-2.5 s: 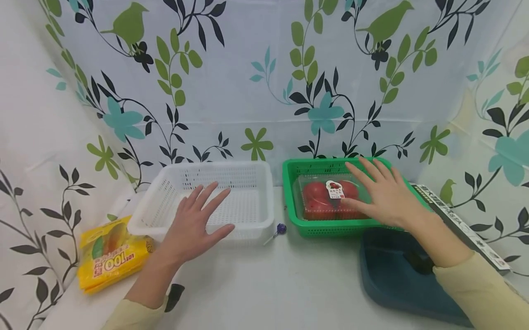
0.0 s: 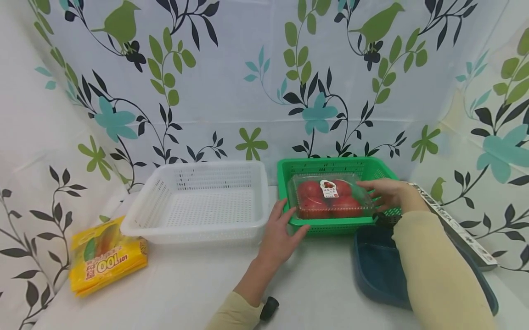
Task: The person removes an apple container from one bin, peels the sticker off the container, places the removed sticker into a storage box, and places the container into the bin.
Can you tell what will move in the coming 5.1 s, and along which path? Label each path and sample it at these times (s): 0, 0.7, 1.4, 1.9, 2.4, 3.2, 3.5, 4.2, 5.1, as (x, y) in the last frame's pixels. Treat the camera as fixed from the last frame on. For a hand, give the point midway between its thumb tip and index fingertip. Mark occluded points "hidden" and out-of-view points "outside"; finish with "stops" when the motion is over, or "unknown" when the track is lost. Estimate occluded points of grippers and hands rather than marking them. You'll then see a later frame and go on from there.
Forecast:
clear plastic container of red fruit: (331, 196) (331, 194) (333, 192) (336, 186) (338, 171) (316, 171) (300, 178) (268, 203) (261, 250)
white sticker with red fruit picture: (329, 189) (328, 187) (326, 184) (330, 175) (336, 159) (313, 157) (298, 163) (267, 188) (260, 231)
left hand: (297, 216) (297, 216) (297, 216) (297, 216) (296, 210) (250, 190) (232, 186) (207, 199) (199, 237)
right hand: (354, 187) (357, 184) (353, 179) (356, 171) (362, 159) (341, 159) (330, 166) (306, 188) (307, 223)

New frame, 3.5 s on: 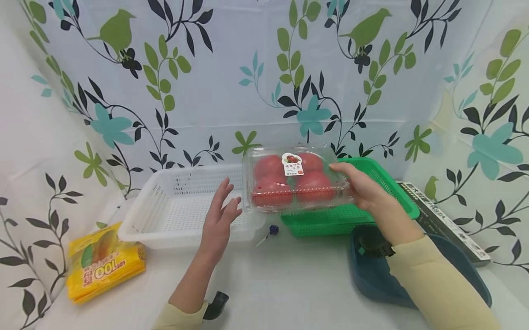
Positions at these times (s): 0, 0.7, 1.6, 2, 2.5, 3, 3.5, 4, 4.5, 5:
clear plastic container of red fruit: (294, 179) (263, 204) (258, 250) (260, 271) (263, 281) stops
white sticker with red fruit picture: (293, 164) (262, 189) (256, 232) (258, 251) (262, 264) stops
left hand: (228, 189) (203, 201) (196, 240) (201, 257) (208, 270) (209, 272) (209, 272) (210, 259) (231, 265) (232, 265)
right hand: (324, 166) (302, 188) (302, 223) (304, 242) (303, 251) (303, 252) (304, 253) (303, 234) (270, 236) (254, 249)

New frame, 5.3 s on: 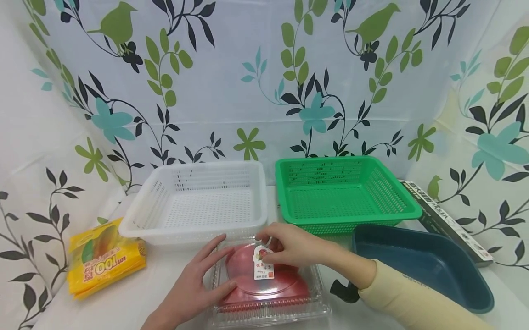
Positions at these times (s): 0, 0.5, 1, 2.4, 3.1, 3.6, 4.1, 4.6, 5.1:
white sticker with red fruit picture: (264, 263) (264, 263) (264, 264) (263, 264) (264, 263) (274, 241) (303, 231) (347, 243) (375, 255)
right hand: (256, 249) (253, 253) (254, 250) (258, 251) (260, 249) (273, 228) (303, 224) (346, 236) (373, 246)

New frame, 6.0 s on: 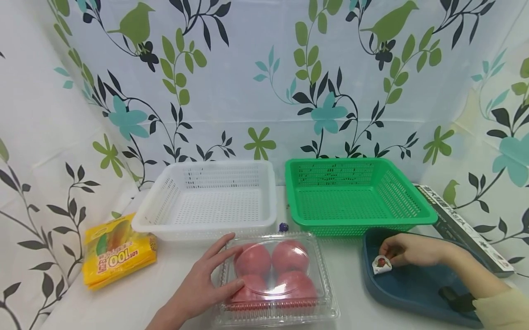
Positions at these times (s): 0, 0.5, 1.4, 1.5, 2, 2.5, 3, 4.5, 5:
left hand: (241, 262) (242, 263) (240, 261) (238, 260) (224, 254) (223, 258) (223, 261) (221, 254) (217, 250)
right hand: (380, 259) (382, 250) (323, 243) (321, 243) (313, 246) (312, 247) (310, 249) (314, 247) (318, 242)

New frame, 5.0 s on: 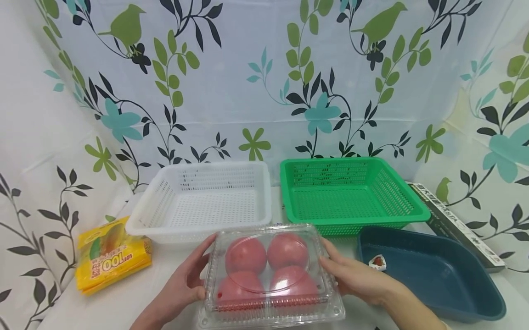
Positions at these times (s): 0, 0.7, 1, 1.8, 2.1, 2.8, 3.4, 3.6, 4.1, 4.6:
clear plastic container of red fruit: (269, 273) (266, 250) (263, 236) (255, 198) (247, 187) (221, 183) (206, 180) (206, 180) (208, 191) (208, 195)
left hand: (211, 252) (204, 233) (201, 223) (182, 228) (177, 233) (168, 227) stops
right hand: (313, 241) (309, 223) (305, 213) (292, 180) (281, 171) (249, 166) (234, 161) (231, 161) (229, 171) (227, 181)

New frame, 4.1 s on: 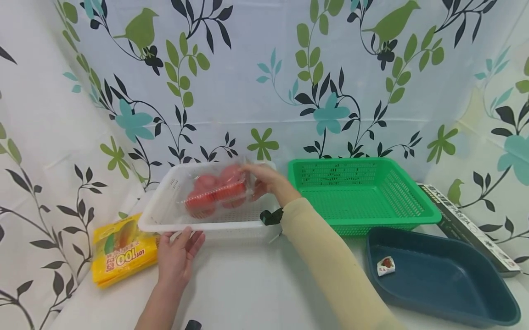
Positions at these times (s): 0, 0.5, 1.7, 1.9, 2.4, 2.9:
clear plastic container of red fruit: (217, 190) (217, 194) (206, 196) stops
right hand: (237, 171) (235, 180) (238, 185) (239, 182) (247, 168) (259, 173)

